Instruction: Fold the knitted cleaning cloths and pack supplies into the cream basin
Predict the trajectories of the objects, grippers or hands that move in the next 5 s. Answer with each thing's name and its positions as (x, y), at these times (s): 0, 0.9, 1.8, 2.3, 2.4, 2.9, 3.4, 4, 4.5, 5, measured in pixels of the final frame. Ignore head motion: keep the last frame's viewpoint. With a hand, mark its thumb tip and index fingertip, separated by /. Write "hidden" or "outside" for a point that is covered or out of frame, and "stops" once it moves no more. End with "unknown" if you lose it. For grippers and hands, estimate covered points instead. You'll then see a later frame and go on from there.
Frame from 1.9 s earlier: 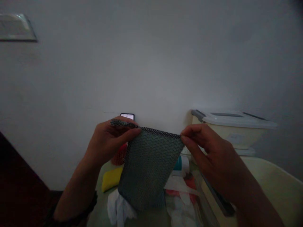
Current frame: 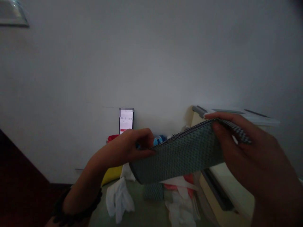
green knitted cleaning cloth with checkered trim and loop: (182, 154) (185, 154) (185, 153) (184, 152) (182, 151) (164, 165) (152, 167) (153, 147) (150, 138) (147, 145)
left hand: (154, 154)/(151, 148) (150, 158)/(151, 157) (147, 156)/(152, 150) (144, 153)/(150, 144) (144, 156)/(151, 147) (162, 161)/(161, 167) (152, 139)/(156, 143) (149, 130)/(152, 120) (138, 133)/(142, 131) (141, 128)/(144, 116)
right hand: (216, 126)/(208, 118) (223, 125)/(213, 118) (224, 126)/(214, 118) (222, 126)/(211, 119) (218, 128)/(207, 121) (182, 136)/(176, 128) (177, 128)/(184, 119) (176, 126)/(179, 113) (175, 139)/(184, 149) (169, 134)/(166, 125)

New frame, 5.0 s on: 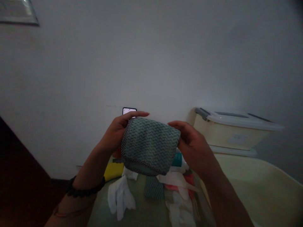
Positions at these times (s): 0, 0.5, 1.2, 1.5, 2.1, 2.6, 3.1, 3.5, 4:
green knitted cleaning cloth with checkered trim and loop: (150, 145) (153, 149) (160, 138) (151, 133) (149, 131) (151, 135) (148, 140) (146, 135) (150, 149)
left hand: (144, 128)/(148, 116) (137, 128)/(131, 122) (138, 119)/(141, 127) (137, 118)/(140, 119) (132, 110)/(137, 116) (135, 114)/(139, 114) (136, 116)/(137, 125) (136, 114)/(136, 114) (136, 129)/(132, 126)
right hand: (172, 135)/(169, 126) (181, 127)/(185, 125) (177, 126)/(168, 132) (169, 133)/(163, 133) (168, 134)/(164, 138) (170, 132)/(166, 132) (169, 129)/(160, 132) (171, 130)/(169, 126) (163, 139)/(161, 134)

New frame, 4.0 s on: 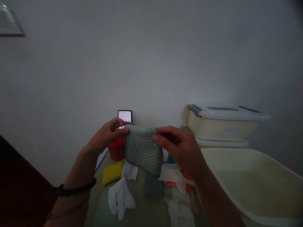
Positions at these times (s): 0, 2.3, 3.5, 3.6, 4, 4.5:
green knitted cleaning cloth with checkered trim and loop: (143, 149) (155, 162) (150, 157) (150, 158) (144, 160) (154, 170)
right hand: (154, 138)/(153, 133) (172, 149)/(168, 149) (168, 145)/(163, 141) (168, 145)/(162, 143) (163, 150)/(157, 143) (161, 156)/(157, 156)

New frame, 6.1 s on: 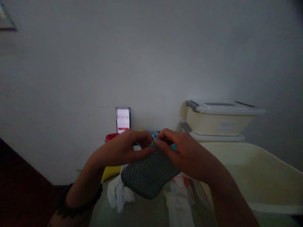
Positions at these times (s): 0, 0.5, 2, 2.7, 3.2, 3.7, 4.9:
green knitted cleaning cloth with checkered trim and loop: (151, 172) (153, 167) (147, 164) (161, 172) (155, 166) (161, 167) (160, 169)
left hand: (154, 151)/(153, 151) (154, 152)/(155, 150) (144, 144)/(146, 147) (157, 170)/(155, 163) (151, 161)/(143, 152) (148, 170)/(152, 163) (147, 167)/(148, 163)
right hand: (157, 143)/(157, 148) (159, 142)/(157, 140) (156, 148)/(155, 139) (170, 163)/(166, 159) (165, 170)/(166, 158) (178, 169)/(171, 158) (173, 176)/(170, 168)

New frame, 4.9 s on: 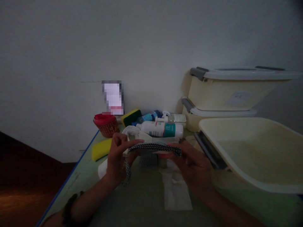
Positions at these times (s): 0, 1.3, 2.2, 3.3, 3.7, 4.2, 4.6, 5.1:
green knitted cleaning cloth with checkered trim and loop: (154, 149) (157, 171) (152, 176) (156, 163) (161, 164) (156, 151) (157, 151) (156, 154)
left hand: (140, 147)/(141, 143) (145, 150)/(145, 148) (145, 145)/(142, 143) (126, 132)/(140, 139) (133, 138)/(147, 142) (146, 146)/(141, 133) (146, 148)/(147, 137) (148, 148)/(148, 138)
right hand: (169, 155)/(166, 147) (169, 149)/(168, 151) (161, 152)/(160, 152) (170, 151)/(167, 151) (176, 137)/(167, 143) (163, 149)/(160, 145) (166, 147)/(163, 142) (164, 149)/(161, 146)

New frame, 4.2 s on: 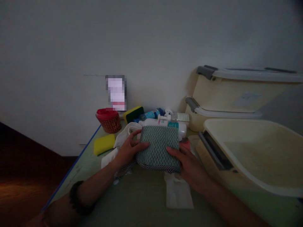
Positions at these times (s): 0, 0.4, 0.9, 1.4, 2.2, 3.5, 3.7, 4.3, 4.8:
green knitted cleaning cloth with checkered trim and loop: (159, 149) (160, 148) (159, 152) (158, 168) (156, 178) (155, 182) (155, 182) (157, 178) (157, 180)
left hand: (149, 143)/(143, 130) (150, 145)/(149, 134) (151, 145)/(151, 135) (153, 147)/(150, 142) (153, 151)/(151, 149) (155, 158)/(157, 153) (156, 160)/(157, 156) (153, 152)/(152, 149) (153, 154)/(152, 151)
right hand: (167, 147)/(163, 142) (170, 145)/(166, 140) (168, 147)/(163, 143) (165, 148)/(164, 146) (164, 155)/(163, 152) (163, 160)/(162, 157) (163, 160)/(162, 157) (166, 159)/(165, 157) (163, 160)/(162, 154)

